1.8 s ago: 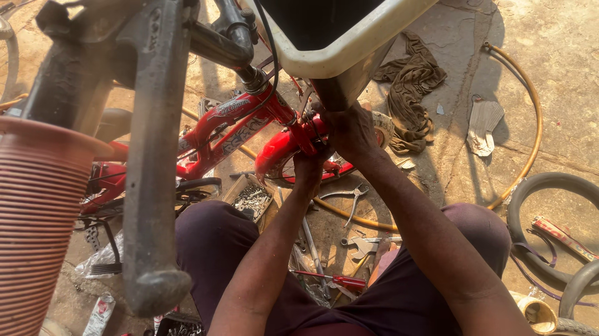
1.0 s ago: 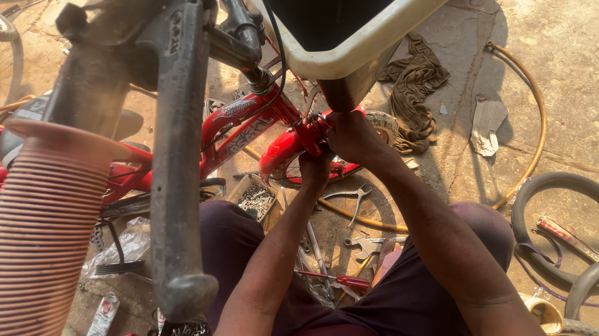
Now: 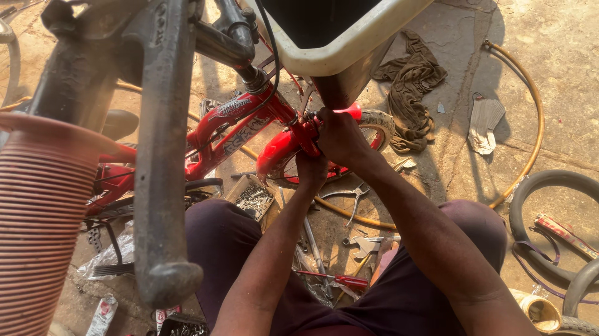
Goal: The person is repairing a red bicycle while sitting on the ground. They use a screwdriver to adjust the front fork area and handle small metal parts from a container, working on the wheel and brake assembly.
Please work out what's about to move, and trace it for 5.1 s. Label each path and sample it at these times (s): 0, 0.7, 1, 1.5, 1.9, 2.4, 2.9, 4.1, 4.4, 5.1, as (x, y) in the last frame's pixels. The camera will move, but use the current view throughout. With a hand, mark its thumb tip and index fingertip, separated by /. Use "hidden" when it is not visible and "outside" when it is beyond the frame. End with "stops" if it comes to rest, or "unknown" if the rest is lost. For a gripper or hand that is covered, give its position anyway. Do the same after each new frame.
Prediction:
small silver spanner: hidden (380, 142) (395, 165) (364, 179) (339, 190) (306, 205) (285, 203) (264, 156) hidden hidden
left hand: (329, 144)/(323, 138) (342, 167)/(333, 167) (349, 196)/(339, 188) (378, 214)/(370, 200) (358, 200)/(355, 194) (257, 210)/(262, 204) (224, 194)/(224, 189) (205, 193)/(202, 187) (179, 277)/(169, 283) (203, 293)/(189, 287)
right hand: (321, 127)/(318, 119) (385, 151)/(380, 143) (405, 174)/(397, 165) unknown

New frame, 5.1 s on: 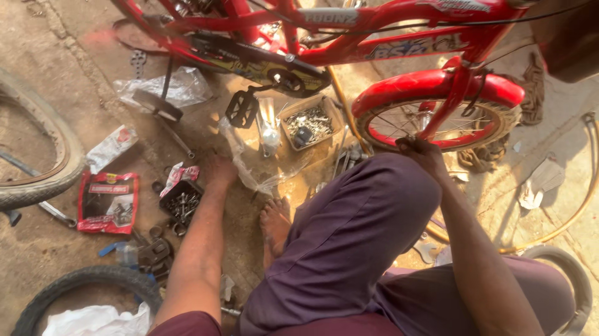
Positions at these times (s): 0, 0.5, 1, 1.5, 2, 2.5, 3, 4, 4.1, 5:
small plastic tub of nuts and bolts: (309, 123) (309, 123) (309, 123) (309, 123) (327, 133) (331, 131) (315, 170) (321, 176) (324, 178) (339, 185)
small silver spanner: hidden hidden (428, 160) (350, 187) (301, 146) (312, 152) (323, 158) (332, 156) hidden hidden
small black brake part with bolt: hidden hidden (381, 106) (385, 111) (372, 106) (351, 105) (321, 137) (339, 143) (340, 142) (359, 145)
long steel socket wrench: (368, 185) (368, 185) (368, 185) (368, 185) (368, 185) (368, 185) (368, 185) (368, 185) (368, 185) (368, 171)
left hand: (232, 158)/(221, 143) (253, 132)/(249, 125) (384, 111)/(372, 102) (382, 118)/(382, 112) (371, 109)/(367, 107) (344, 110)/(346, 105) (318, 144)/(314, 142) (334, 148)/(336, 144) (333, 150)/(335, 145) (352, 156)/(351, 149)
right hand: (403, 141)/(399, 138) (427, 143)/(422, 140) (421, 166)/(417, 165) (348, 190)/(353, 186) (305, 138)/(312, 130) (315, 155)/(315, 152) (325, 167)/(323, 167) (323, 167)/(323, 166) (328, 162)/(330, 159) (353, 183)/(355, 181)

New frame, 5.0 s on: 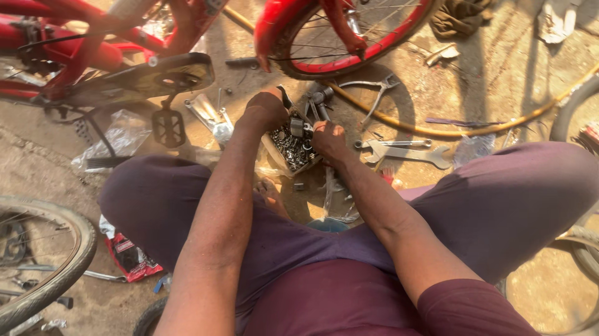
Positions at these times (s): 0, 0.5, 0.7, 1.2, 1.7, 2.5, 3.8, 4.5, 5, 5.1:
small plastic tub of nuts and bolts: (294, 146) (339, 153) (341, 150) (323, 149) (325, 152) (316, 149) (332, 158) stops
small silver spanner: hidden hidden hidden hidden hidden hidden (425, 76) (403, 99) stops
small black brake part with bolt: (285, 97) hidden hidden hidden hidden hidden (379, 73) (401, 71) stops
long steel socket wrench: (323, 112) (355, 115) (359, 116) (386, 136) stops
left hand: (284, 113)/(281, 105) (325, 106)/(327, 97) (332, 102)/(334, 91) (317, 111)/(317, 106) (319, 115)/(321, 112) (305, 121)/(310, 106) (376, 81)/(382, 67) (395, 69)/(403, 64) (397, 77)/(404, 74) (398, 73)/(402, 73)
right hand: (320, 131)/(323, 127) (347, 126)/(353, 126) (348, 130)/(354, 128) (324, 151)/(326, 154) (328, 148)/(325, 149) (321, 151)/(314, 150) (403, 72)/(394, 73) (418, 73)/(419, 64) (413, 67)/(407, 70) (410, 70)/(406, 69)

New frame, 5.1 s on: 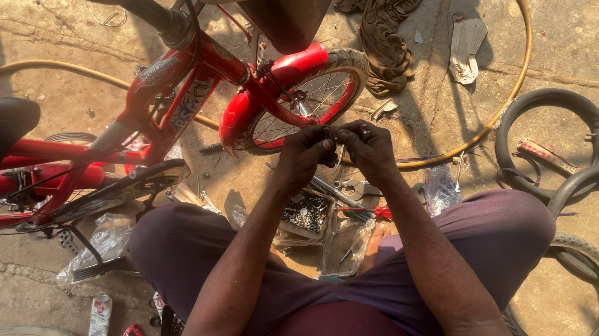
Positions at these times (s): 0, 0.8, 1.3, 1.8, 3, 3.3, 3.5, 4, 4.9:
small silver spanner: (341, 157) (380, 143) (375, 144) (383, 147) (379, 145) stops
small black brake part with bolt: (330, 136) (338, 142) (348, 145) (344, 144) (344, 141) (343, 141) (347, 142) (343, 143) (347, 140)
left hand: (330, 141)/(334, 139) (336, 146)/(343, 139) (345, 152)/(352, 140) (338, 142)/(347, 137) (340, 144)/(347, 137) (339, 143)/(346, 137) (343, 146)/(350, 138) (337, 144)/(344, 136) (345, 147)/(348, 130)
right hand: (340, 135)/(337, 134) (352, 148)/(348, 138) (359, 136)/(354, 152) (354, 153)/(355, 142) (353, 149)/(351, 141) (354, 150)/(353, 141) (355, 144)/(353, 143) (355, 150)/(353, 142) (359, 142)/(356, 147)

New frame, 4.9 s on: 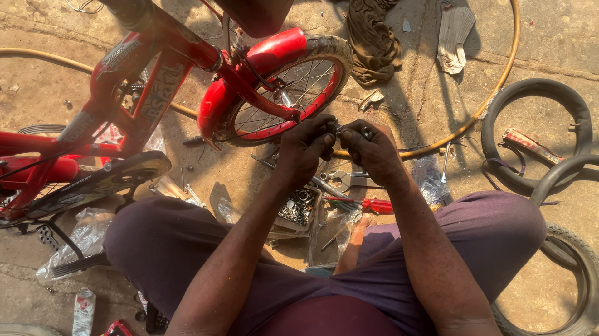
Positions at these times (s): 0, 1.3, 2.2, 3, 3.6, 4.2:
small silver spanner: (367, 133) (356, 142) (350, 139) hidden hidden (317, 151)
small black brake part with bolt: (333, 130) (329, 129) (320, 133) (327, 126) (315, 128) (276, 146)
left hand: (331, 137)/(334, 120) (326, 135)/(331, 123) (313, 127)/(324, 126) (326, 131)/(329, 114) (317, 132)/(319, 121) (275, 127)/(280, 128)
right hand: (345, 132)/(344, 138) (335, 138)/(338, 138) (325, 137)/(331, 133) (341, 117)/(333, 138) (327, 122)/(320, 137) (300, 159)/(301, 153)

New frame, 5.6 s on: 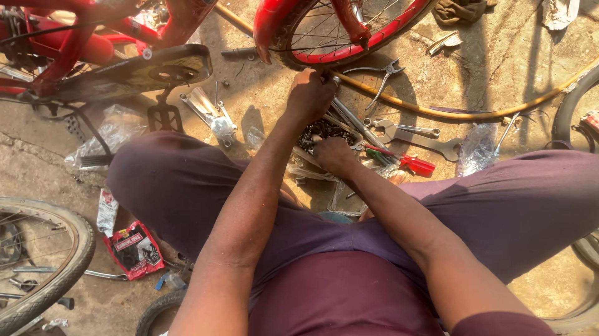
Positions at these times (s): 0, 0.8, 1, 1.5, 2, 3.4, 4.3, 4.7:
small black brake part with bolt: (325, 78) (317, 86) (323, 83) (322, 83) (320, 83) (306, 84) (309, 83) (349, 74)
left hand: (336, 80)/(328, 81) (332, 87)/(321, 92) (333, 84)/(329, 79) (331, 84)/(326, 82) (328, 88)/(324, 79) (314, 88)/(311, 76) (314, 91)/(310, 79) (344, 70)/(350, 74)
right hand: (318, 154)/(321, 155) (336, 162)/(333, 165) (337, 151)/(326, 153) (329, 136)/(324, 139) (323, 133)/(312, 131) (309, 123)/(300, 116) (310, 129)/(306, 123) (375, 78)/(373, 71)

